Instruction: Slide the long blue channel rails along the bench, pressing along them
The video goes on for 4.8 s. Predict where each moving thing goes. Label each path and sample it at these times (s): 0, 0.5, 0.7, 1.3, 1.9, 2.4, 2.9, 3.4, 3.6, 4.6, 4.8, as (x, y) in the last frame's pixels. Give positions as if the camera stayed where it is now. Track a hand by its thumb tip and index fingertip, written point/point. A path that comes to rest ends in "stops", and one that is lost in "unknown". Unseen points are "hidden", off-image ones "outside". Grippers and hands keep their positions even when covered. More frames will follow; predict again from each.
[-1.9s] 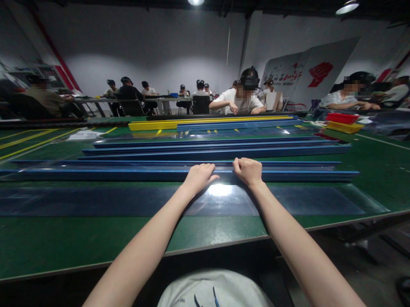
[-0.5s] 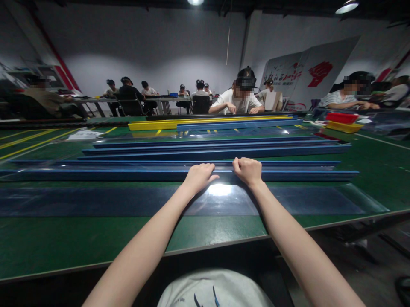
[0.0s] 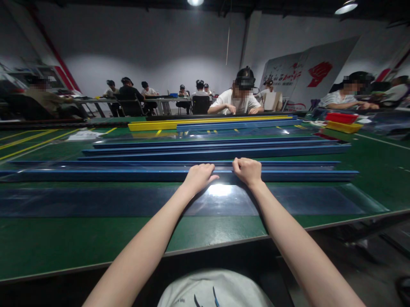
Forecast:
long blue channel rail: (172, 171) (172, 172) (172, 172) (172, 171) (172, 172) (179, 172) (181, 172) (181, 172) (181, 171) (188, 172) (188, 172)
right hand: (236, 159)/(237, 168) (236, 160)/(237, 168) (236, 160)/(237, 168) (236, 159)/(237, 168) (236, 159)/(238, 168) (246, 159)/(247, 167) (247, 159)/(249, 167) (234, 161)/(236, 169) (235, 161)/(237, 168) (244, 159)/(245, 166) (243, 160)/(244, 167)

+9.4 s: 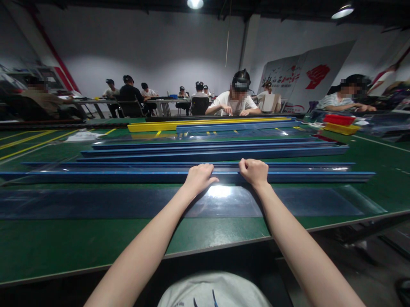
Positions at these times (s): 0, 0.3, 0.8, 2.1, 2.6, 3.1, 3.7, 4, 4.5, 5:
long blue channel rail: (187, 173) (187, 173) (188, 173) (198, 173) (198, 173) (198, 173) (198, 173) (199, 173) (206, 173) (209, 173)
right hand: (243, 160)/(244, 168) (241, 160)/(243, 169) (231, 163)/(233, 170) (246, 160)/(246, 167) (244, 161)/(246, 168) (237, 161)/(240, 169) (232, 161)/(234, 170) (234, 161)/(236, 169) (241, 161)/(242, 168) (246, 161)/(246, 168)

